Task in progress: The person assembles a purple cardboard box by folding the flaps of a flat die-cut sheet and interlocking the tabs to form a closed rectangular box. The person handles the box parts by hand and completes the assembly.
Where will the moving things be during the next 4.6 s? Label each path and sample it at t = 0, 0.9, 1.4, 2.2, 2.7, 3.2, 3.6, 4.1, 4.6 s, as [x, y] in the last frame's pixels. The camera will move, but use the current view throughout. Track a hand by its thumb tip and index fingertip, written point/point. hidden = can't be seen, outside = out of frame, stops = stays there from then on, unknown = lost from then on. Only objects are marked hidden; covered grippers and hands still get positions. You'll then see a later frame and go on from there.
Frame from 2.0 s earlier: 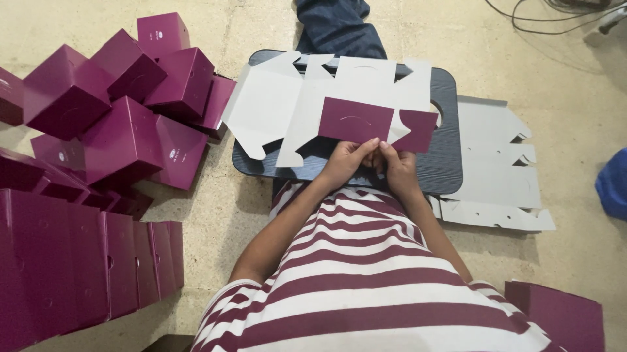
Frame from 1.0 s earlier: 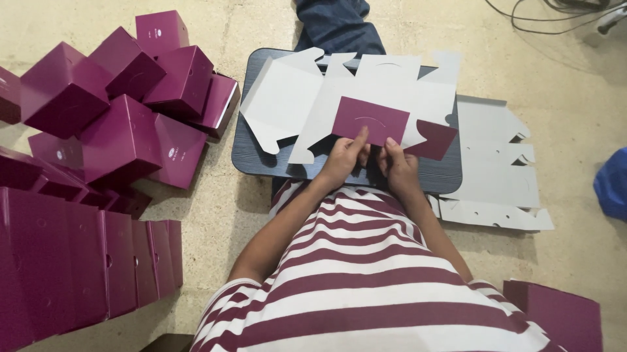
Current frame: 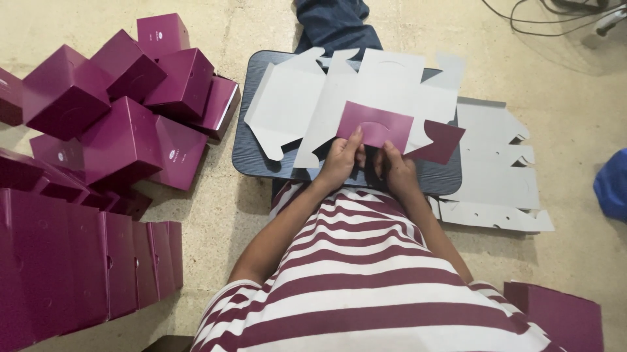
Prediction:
purple and white die-cut cardboard box sheet: [354, 109] [366, 110] [369, 113] [379, 113] [379, 113] [379, 113] [379, 114] [378, 114] [392, 109]
left hand: [361, 128]/[366, 158] [361, 127]/[379, 155] [363, 128]/[364, 154] [374, 157]/[369, 149] [354, 147]/[365, 143] [361, 151]/[373, 151] [352, 126]/[373, 146] [356, 129]/[373, 141] [373, 135]/[376, 157]
right hand: [391, 143]/[379, 166] [385, 142]/[371, 165] [390, 142]/[377, 162] [399, 139]/[389, 153] [406, 139]/[392, 153] [408, 140]/[394, 154] [404, 141]/[394, 153] [411, 136]/[393, 153] [391, 144]/[383, 161]

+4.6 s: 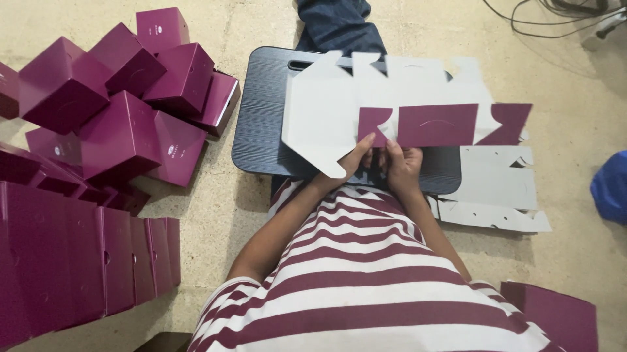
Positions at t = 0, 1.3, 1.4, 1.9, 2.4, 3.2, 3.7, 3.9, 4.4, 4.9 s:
purple and white die-cut cardboard box sheet: [392, 108] [392, 98] [395, 94] [396, 106] [400, 104] [402, 98] [407, 103] [403, 109] [414, 107] [421, 102]
left hand: [373, 133]/[375, 155] [368, 127]/[374, 149] [369, 127]/[374, 150] [383, 136]/[381, 146] [367, 132]/[374, 145] [380, 138]/[380, 156] [378, 136]/[382, 156] [375, 138]/[382, 161] [360, 130]/[367, 162] [356, 128]/[364, 159]
right hand: [391, 142]/[383, 159] [386, 139]/[374, 153] [388, 139]/[376, 153] [401, 130]/[391, 149] [401, 130]/[393, 149] [384, 139]/[381, 152] [389, 141]/[387, 150] [390, 142]/[383, 155] [392, 137]/[382, 154] [394, 135]/[382, 152]

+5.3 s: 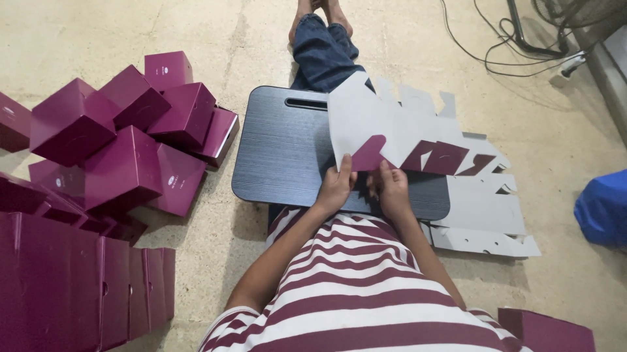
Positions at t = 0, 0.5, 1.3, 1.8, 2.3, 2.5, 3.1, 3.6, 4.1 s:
purple and white die-cut cardboard box sheet: [399, 130] [354, 132] [352, 139] [352, 150] [334, 149] [351, 153] [377, 143] [380, 147] [388, 137]
left hand: [350, 156]/[359, 184] [291, 169]/[336, 144] [306, 174]/[359, 153] [350, 171]/[364, 193] [379, 176]/[357, 168] [372, 175]/[361, 168] [309, 166]/[318, 163] [302, 146]/[316, 135] [316, 148]/[332, 143]
right hand: [383, 162]/[371, 178] [384, 171]/[375, 185] [409, 154]/[398, 158] [388, 159]/[378, 152] [371, 173]/[371, 170] [385, 169]/[400, 156] [450, 164]/[426, 158] [448, 165]/[423, 159] [401, 160]/[389, 155]

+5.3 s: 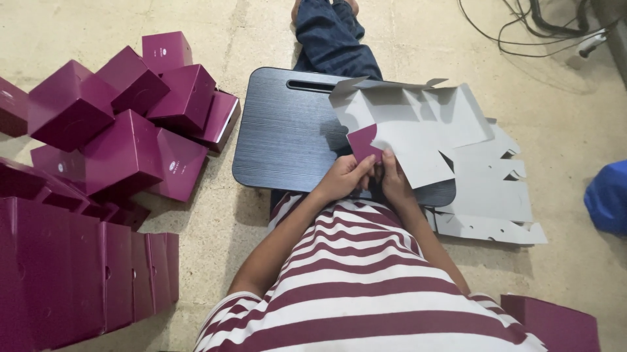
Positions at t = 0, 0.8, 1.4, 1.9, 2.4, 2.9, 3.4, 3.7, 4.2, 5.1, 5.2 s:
purple and white die-cut cardboard box sheet: [413, 130] [413, 129] [409, 124] [404, 119] [412, 118] [416, 124] [412, 127] [403, 127] [404, 126] [388, 126] [384, 126]
left hand: [375, 156]/[373, 178] [372, 156]/[370, 181] [353, 143]/[357, 160] [346, 144]/[346, 163] [347, 146]/[352, 166] [375, 157]/[371, 158] [360, 151]/[360, 169] [356, 149]/[356, 159] [363, 149]/[365, 166] [354, 147]/[362, 174] [349, 146]/[359, 173]
right hand: [389, 147]/[377, 173] [383, 149]/[371, 172] [380, 153]/[364, 161] [390, 147]/[370, 158] [384, 150]/[378, 157] [382, 153]/[378, 157] [373, 154]/[365, 159] [376, 150]/[366, 169] stops

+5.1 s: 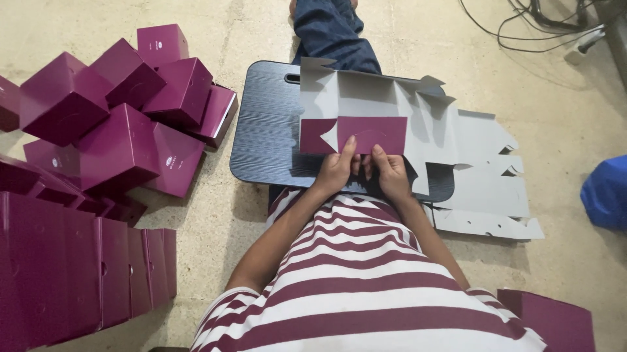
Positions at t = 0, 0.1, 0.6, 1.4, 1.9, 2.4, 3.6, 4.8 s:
purple and white die-cut cardboard box sheet: [388, 120] [384, 120] [378, 123] [372, 120] [362, 114] [359, 114] [359, 114] [351, 113]
left hand: [354, 141]/[361, 169] [349, 141]/[359, 168] [359, 147]/[366, 172] [372, 154]/[376, 149] [348, 145]/[357, 144] [345, 141]/[351, 146] [372, 152]/[375, 157] [363, 144]/[366, 166]
right hand: [378, 145]/[364, 164] [376, 146]/[363, 165] [381, 145]/[370, 163] [380, 142]/[371, 162] [366, 150]/[361, 157] [386, 154]/[368, 151] [380, 150]/[371, 161] [373, 147]/[364, 165]

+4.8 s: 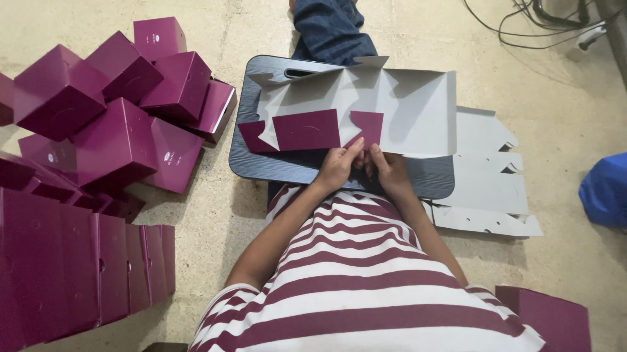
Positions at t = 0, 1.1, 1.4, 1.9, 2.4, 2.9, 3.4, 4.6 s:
purple and white die-cut cardboard box sheet: [353, 110] [337, 109] [336, 110] [333, 109] [331, 108] [333, 104] [332, 104] [351, 121]
left hand: [364, 141]/[367, 163] [364, 141]/[366, 135] [362, 142]/[364, 138] [362, 139]/[362, 140] [360, 136]/[359, 140] [357, 133]/[358, 140] [358, 133]/[364, 145] [320, 136]/[320, 124]
right hand: [374, 144]/[365, 162] [387, 140]/[369, 161] [393, 140]/[381, 155] [412, 133]/[388, 154] [425, 132]/[393, 152] [420, 129]/[395, 153] [433, 134]/[400, 150] [436, 140]/[437, 133]

